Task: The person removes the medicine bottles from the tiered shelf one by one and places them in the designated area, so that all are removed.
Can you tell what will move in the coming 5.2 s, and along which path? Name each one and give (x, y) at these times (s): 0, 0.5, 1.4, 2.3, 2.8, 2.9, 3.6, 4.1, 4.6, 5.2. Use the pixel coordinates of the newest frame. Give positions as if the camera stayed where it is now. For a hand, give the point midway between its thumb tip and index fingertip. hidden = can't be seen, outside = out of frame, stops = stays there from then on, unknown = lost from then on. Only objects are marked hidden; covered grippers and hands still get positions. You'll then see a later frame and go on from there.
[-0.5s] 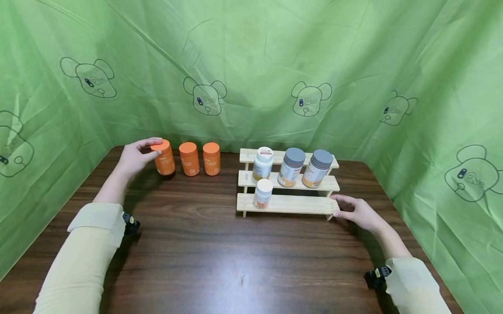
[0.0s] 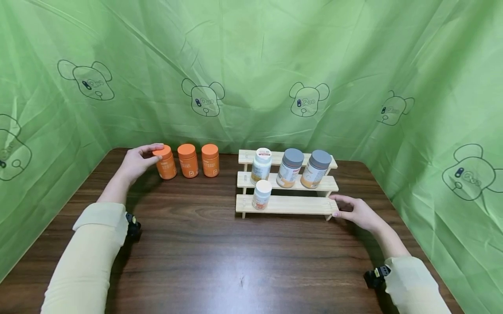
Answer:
left hand: (159, 151) (160, 151) (157, 137) (191, 131) (218, 139) (224, 140) (250, 150) (259, 154) (264, 157) (261, 158)

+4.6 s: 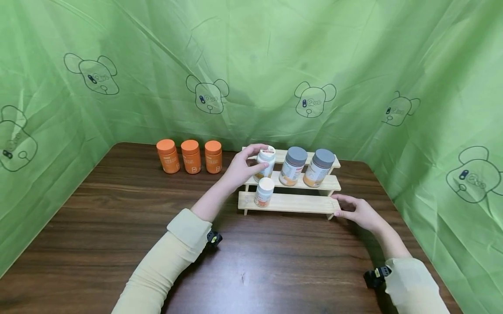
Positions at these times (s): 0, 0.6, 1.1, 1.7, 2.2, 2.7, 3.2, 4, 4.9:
white bottle with printed cap: (266, 163) (265, 163) (265, 163) (261, 160) (254, 159) (244, 161) (232, 166) (216, 172) (214, 176)
left hand: (267, 155) (265, 155) (265, 156) (261, 151) (254, 149) (242, 149) (229, 156) (210, 165) (209, 168)

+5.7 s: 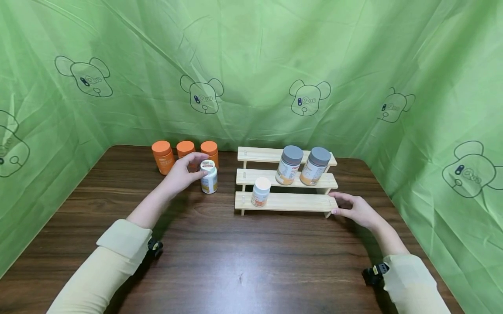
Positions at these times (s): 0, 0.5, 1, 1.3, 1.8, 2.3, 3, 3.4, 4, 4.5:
left hand: (205, 164) (210, 155) (227, 151) (238, 150) (254, 147) (272, 149) (288, 152) (293, 153) stops

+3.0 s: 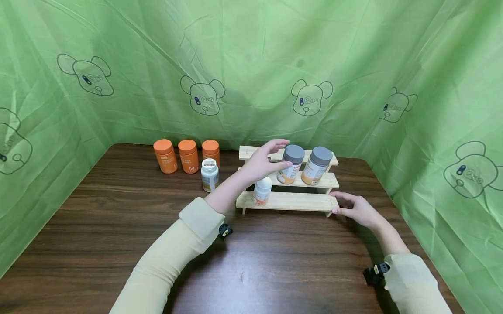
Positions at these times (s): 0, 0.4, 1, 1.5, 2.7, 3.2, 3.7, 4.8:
gray-capped medicine bottle: (291, 165) (291, 165) (291, 165) (291, 166) (287, 158) (277, 153) (262, 150) (222, 150)
left hand: (290, 152) (295, 152) (295, 154) (296, 155) (293, 146) (282, 139) (265, 136) (219, 137)

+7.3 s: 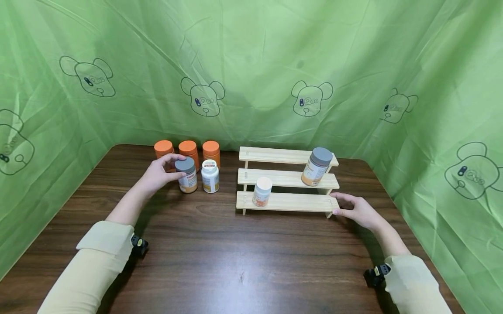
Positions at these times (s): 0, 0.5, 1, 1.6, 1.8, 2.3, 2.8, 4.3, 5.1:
left hand: (183, 166) (182, 165) (181, 163) (184, 154) (187, 150) (197, 144) (212, 141) (281, 149) (305, 148)

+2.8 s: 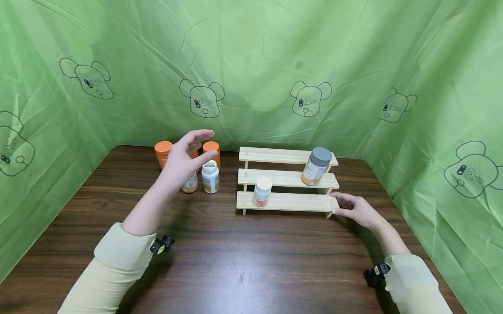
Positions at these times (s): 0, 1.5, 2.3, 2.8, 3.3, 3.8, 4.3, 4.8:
left hand: (212, 141) (280, 149) (304, 148) (316, 151) (324, 155) (323, 156) (320, 159) (320, 162)

